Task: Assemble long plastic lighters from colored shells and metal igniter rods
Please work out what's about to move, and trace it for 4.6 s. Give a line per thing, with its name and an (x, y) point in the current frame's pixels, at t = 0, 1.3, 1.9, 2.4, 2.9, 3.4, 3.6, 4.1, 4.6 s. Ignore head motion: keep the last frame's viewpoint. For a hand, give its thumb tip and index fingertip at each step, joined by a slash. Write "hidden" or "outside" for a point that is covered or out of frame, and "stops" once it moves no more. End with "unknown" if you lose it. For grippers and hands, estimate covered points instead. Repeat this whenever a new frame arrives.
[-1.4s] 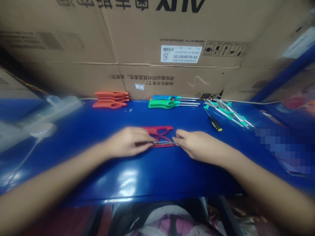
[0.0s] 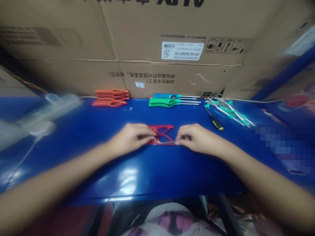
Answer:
metal igniter rod with green collar: (176, 142) (175, 141) (181, 141) (178, 136) (179, 133) (177, 142) (177, 141) (180, 137) (184, 140)
left hand: (154, 138)/(158, 136) (155, 135)/(157, 135) (154, 136)/(158, 134) (153, 136)/(158, 134) (154, 134)/(155, 131) stops
right hand: (177, 143)/(177, 144) (173, 145)/(169, 142) (182, 144)/(181, 142) (181, 137)/(182, 141) (183, 133)/(179, 136) (180, 143)/(180, 148) (180, 142)/(180, 147) (181, 138)/(181, 142) (181, 144)/(178, 141)

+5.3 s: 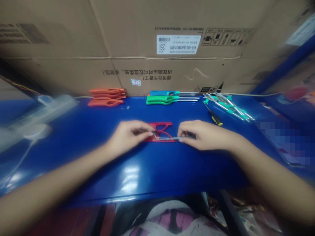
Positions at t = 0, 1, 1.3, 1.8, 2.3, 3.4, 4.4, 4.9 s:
metal igniter rod with green collar: (181, 138) (179, 141) (176, 140) (176, 140) (174, 141) hidden hidden hidden
left hand: (153, 134)/(154, 131) (154, 135)/(156, 135) (154, 136)/(156, 135) (157, 138)/(159, 138) (156, 138)/(158, 138) (156, 139)/(160, 138) (152, 147)/(161, 144) (153, 146)/(159, 140)
right hand: (182, 140)/(181, 140) (179, 143)/(180, 144) (177, 140)/(180, 142) (176, 138)/(178, 141) (171, 144)/(170, 141) (169, 138)/(169, 139) (168, 143)/(171, 142) (169, 142)/(171, 142)

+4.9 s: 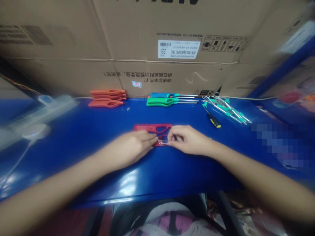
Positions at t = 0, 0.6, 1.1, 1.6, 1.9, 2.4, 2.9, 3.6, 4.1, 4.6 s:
left hand: (153, 148)/(159, 141) (153, 146)/(162, 144) stops
right hand: (168, 143)/(170, 144) (170, 141)/(171, 144) (171, 141)/(170, 145) (173, 142)/(172, 143) (172, 142)/(172, 142) (172, 142)/(173, 142) (174, 143)/(174, 143) (181, 141)/(178, 143) (181, 141)/(181, 143) (174, 143)/(173, 143)

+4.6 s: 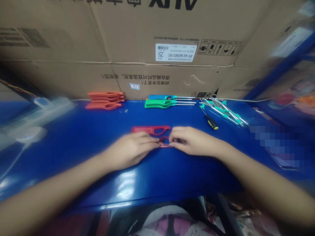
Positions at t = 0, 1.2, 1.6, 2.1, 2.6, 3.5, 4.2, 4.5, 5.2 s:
metal igniter rod with green collar: hidden (194, 141) (194, 141) (194, 141) (194, 141) (172, 146) (190, 146) (190, 146) hidden
small green plastic trigger: hidden hidden (212, 109) (214, 105) (178, 127) (178, 126) (175, 126) (166, 142) (164, 144)
right hand: (172, 145)/(171, 146) (210, 112)/(202, 106) (211, 112)/(206, 110) (206, 108)/(207, 109) (182, 128)/(184, 129) (170, 149)/(166, 148) (179, 130)/(181, 131) (174, 142)/(172, 144) (172, 145)/(171, 147)

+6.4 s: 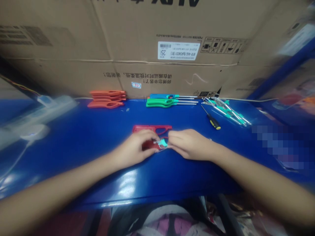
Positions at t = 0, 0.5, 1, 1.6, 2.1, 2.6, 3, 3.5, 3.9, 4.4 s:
right hand: (169, 147)/(172, 148) (170, 146)/(172, 149) (172, 146)/(173, 149) (170, 146)/(173, 149) (169, 146)/(171, 146) (169, 146)/(172, 145) (169, 149)/(167, 146) (168, 147)/(165, 146) (168, 149)/(164, 148) (169, 149)/(168, 149)

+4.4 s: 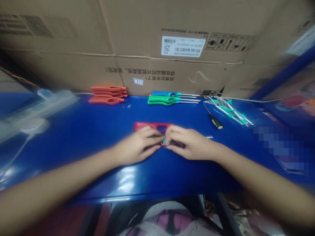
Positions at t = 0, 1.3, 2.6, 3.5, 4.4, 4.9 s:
right hand: (170, 147)/(168, 147) (173, 142)/(172, 144) (174, 143)/(172, 145) stops

